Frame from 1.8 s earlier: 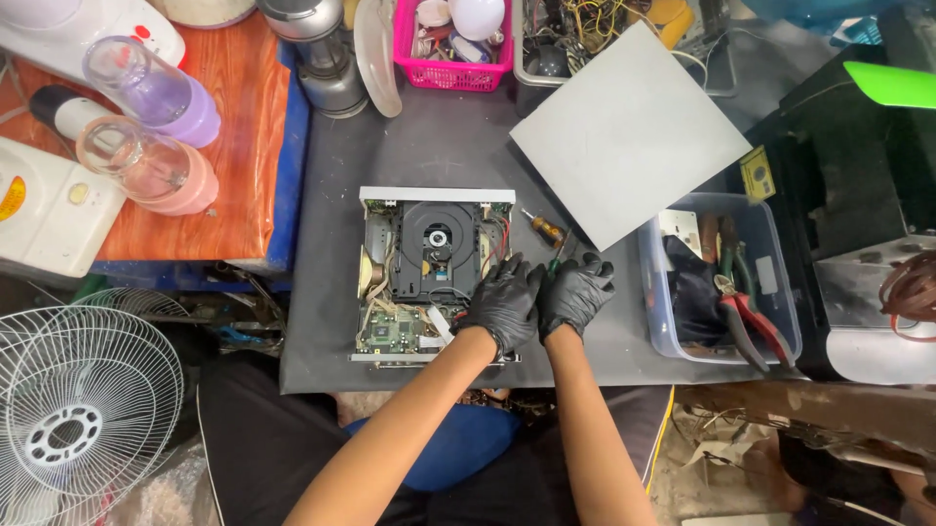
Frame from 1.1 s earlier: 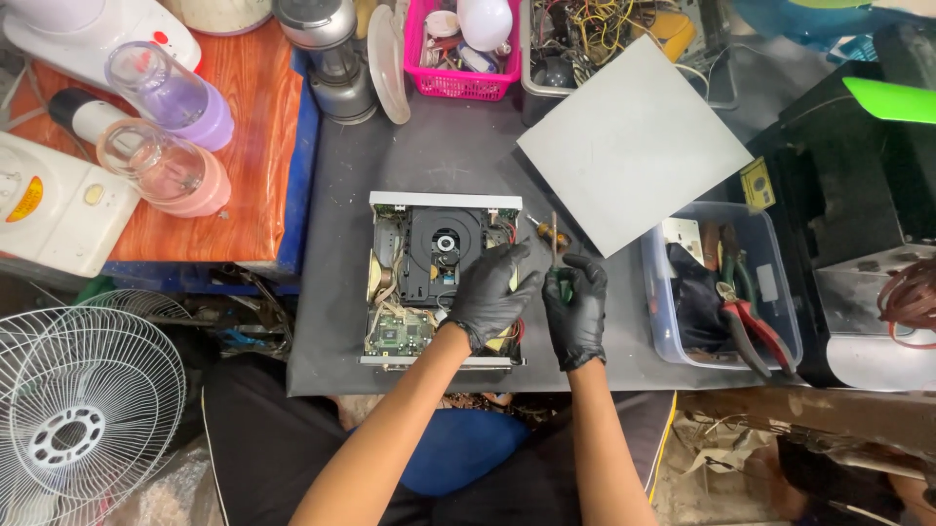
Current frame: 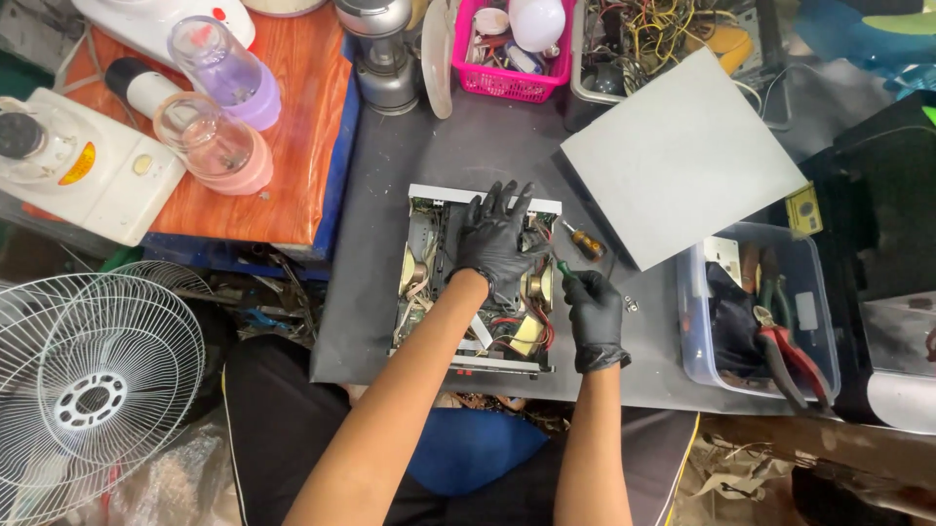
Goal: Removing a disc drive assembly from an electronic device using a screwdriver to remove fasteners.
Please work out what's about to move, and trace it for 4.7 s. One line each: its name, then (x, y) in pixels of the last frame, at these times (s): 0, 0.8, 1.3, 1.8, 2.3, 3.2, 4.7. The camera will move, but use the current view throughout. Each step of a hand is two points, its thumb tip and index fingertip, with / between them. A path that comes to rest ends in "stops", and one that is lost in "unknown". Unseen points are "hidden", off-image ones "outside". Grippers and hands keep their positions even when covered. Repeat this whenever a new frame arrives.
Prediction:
left hand: (547, 250)/(530, 188) (535, 254)/(531, 199) stops
right hand: (567, 281)/(565, 281) (562, 279)/(554, 288) (564, 277)/(554, 286) (561, 274)/(553, 278) (543, 273)/(556, 269) (541, 273)/(550, 264) (567, 278)/(560, 277)

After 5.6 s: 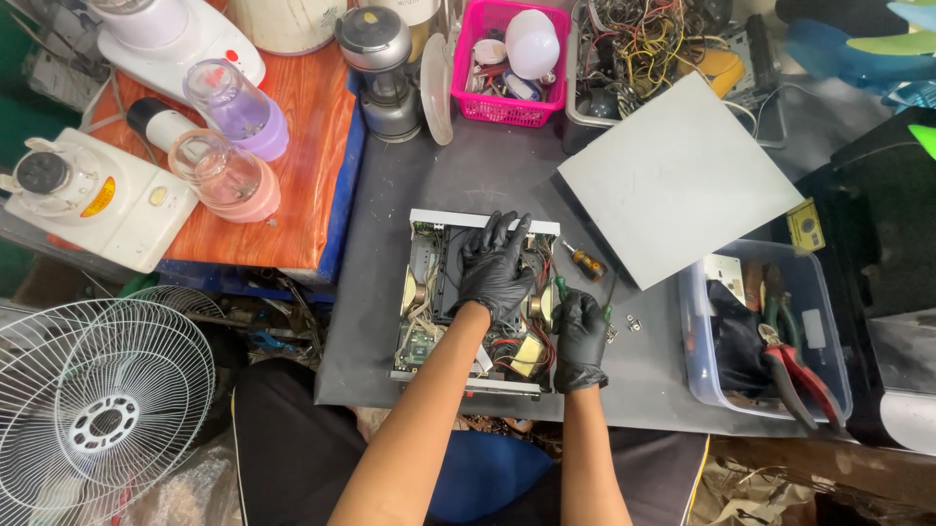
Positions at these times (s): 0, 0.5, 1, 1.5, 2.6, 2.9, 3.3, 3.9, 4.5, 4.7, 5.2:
green-handled screwdriver: (559, 281) (558, 282) (559, 282) (553, 283) (546, 284) (544, 283) (543, 283) (543, 287) (544, 292) stops
left hand: (526, 276)/(529, 220) (526, 275)/(529, 219) (527, 274)/(529, 219) (529, 274)/(530, 220) (530, 274)/(532, 221) (530, 275)/(531, 220) (530, 275)/(531, 220) (540, 269)/(524, 258) (543, 269)/(540, 271) (543, 266)/(543, 255) (547, 261)/(532, 229)
right hand: (574, 293)/(561, 297) (574, 293)/(560, 297) (576, 295)/(563, 296) (553, 285)/(553, 290) (530, 303)/(549, 312) (531, 302)/(544, 312) (530, 308)/(543, 306) (523, 306)/(547, 307) (526, 309)/(540, 315) (525, 312)/(536, 326) (535, 308)/(529, 321)

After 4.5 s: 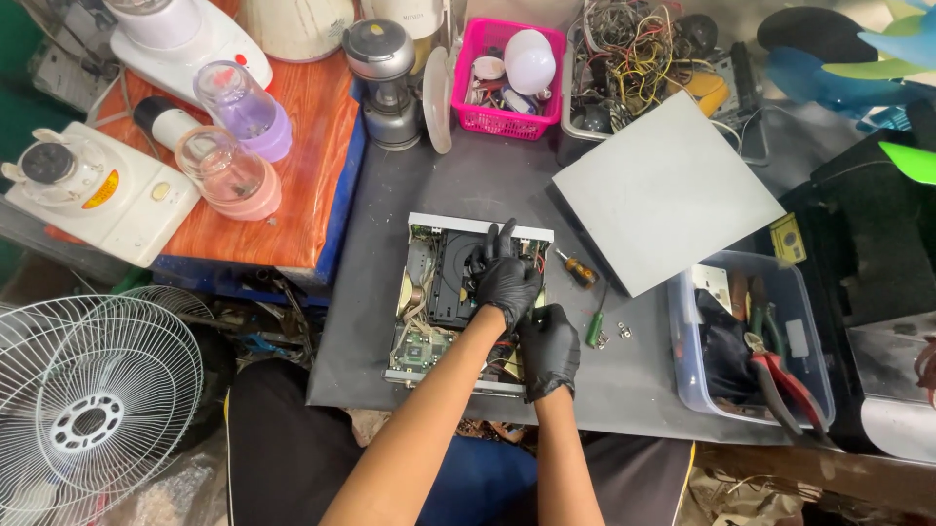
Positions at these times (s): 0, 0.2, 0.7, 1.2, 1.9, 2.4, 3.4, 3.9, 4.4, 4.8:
left hand: (538, 275)/(534, 277) (538, 272)/(538, 261) (542, 267)/(528, 235) (544, 279)/(537, 278) stops

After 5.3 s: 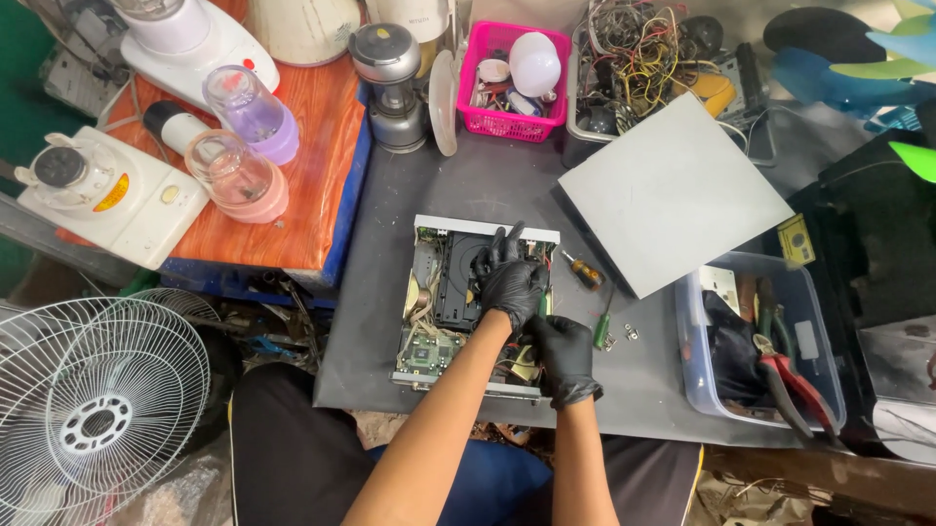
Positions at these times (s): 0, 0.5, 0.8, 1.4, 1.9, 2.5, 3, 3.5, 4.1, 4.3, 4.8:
green-handled screwdriver: (543, 304) (544, 304) (541, 306) (539, 305) (538, 303) (539, 304) (544, 295) (572, 297) (567, 296) (562, 292) (557, 292)
left hand: (543, 275)/(541, 278) (555, 274)/(544, 279) (548, 275)/(542, 282) (545, 272)/(542, 276) (544, 269)/(539, 277) (544, 272)/(540, 279) (546, 269)/(542, 277) (550, 267)/(542, 271) (546, 281)/(543, 248) (548, 278)/(548, 257) (555, 275)/(547, 265)
right hand: (530, 317)/(528, 330) (533, 320)/(534, 326) (532, 321)/(531, 326) (528, 322)/(528, 335) (537, 314)/(532, 312) (531, 312)/(531, 310) (545, 304)/(541, 312) (575, 312)/(572, 315) (572, 310)/(566, 313) (568, 310)/(560, 309) (568, 309)/(559, 307)

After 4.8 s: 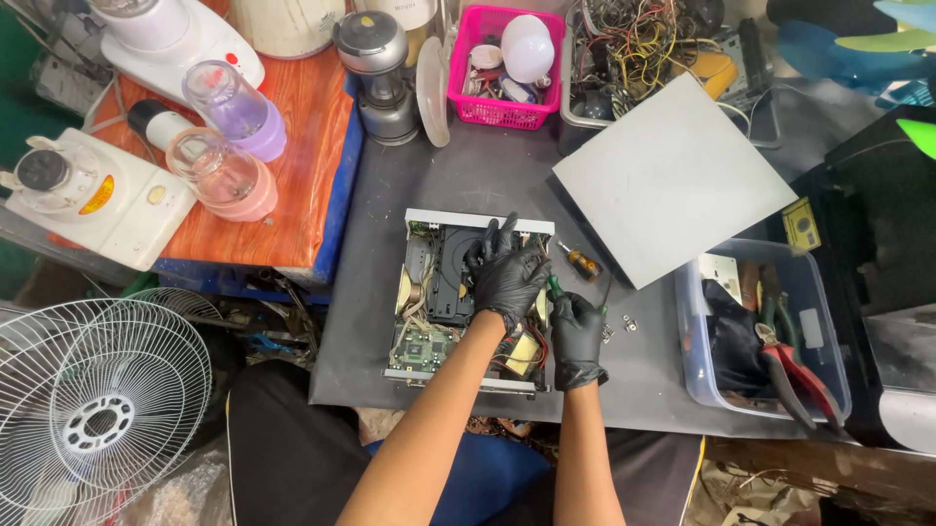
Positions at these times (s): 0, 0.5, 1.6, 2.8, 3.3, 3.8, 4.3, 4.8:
green-handled screwdriver: (553, 282) (553, 282) (542, 293) (540, 297) (543, 286) stops
left hand: (549, 265)/(540, 256) (549, 264)/(539, 256) (545, 258)/(533, 228) (543, 259)/(538, 269) stops
right hand: (564, 300)/(555, 298) (563, 302)/(553, 301) (526, 304)/(537, 312) (525, 305)/(533, 312) (537, 299)/(539, 303) (538, 298)/(534, 306) (532, 299)/(539, 300) (527, 301)/(536, 305)

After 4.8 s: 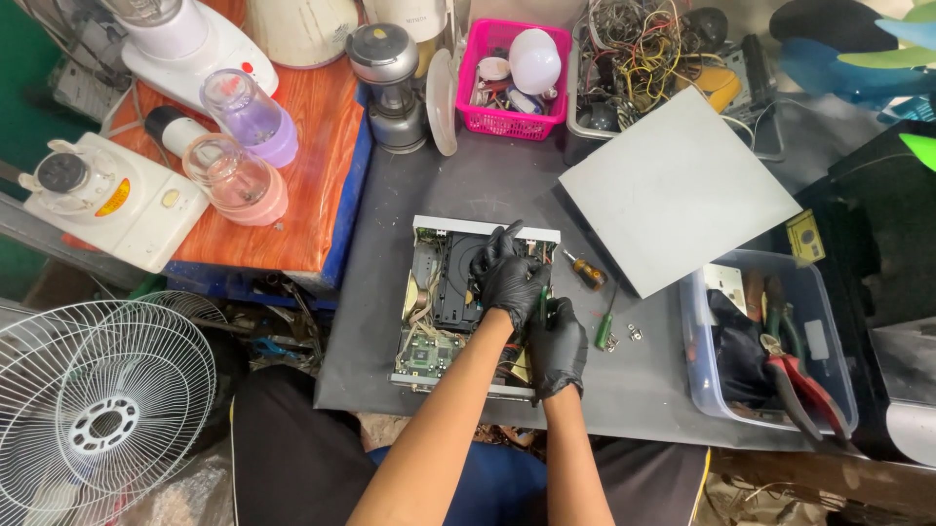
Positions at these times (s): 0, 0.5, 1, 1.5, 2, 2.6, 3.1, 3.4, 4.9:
green-handled screwdriver: (546, 295) (546, 299) (548, 295) (561, 292) (569, 288) (557, 282) (558, 285) stops
left hand: (551, 270)/(547, 273) (547, 271)/(546, 272) (548, 269)/(544, 275) (548, 266)/(542, 268) (541, 277)/(534, 233) (545, 291)/(546, 261) (542, 294)/(542, 253) stops
right hand: (533, 309)/(542, 313) (535, 306)/(540, 305) (531, 311)/(539, 314) (565, 312)/(563, 310) (572, 300)/(573, 295) (553, 293)/(562, 288) (557, 301)/(568, 289) (558, 305)/(568, 292) (572, 303)/(570, 300)

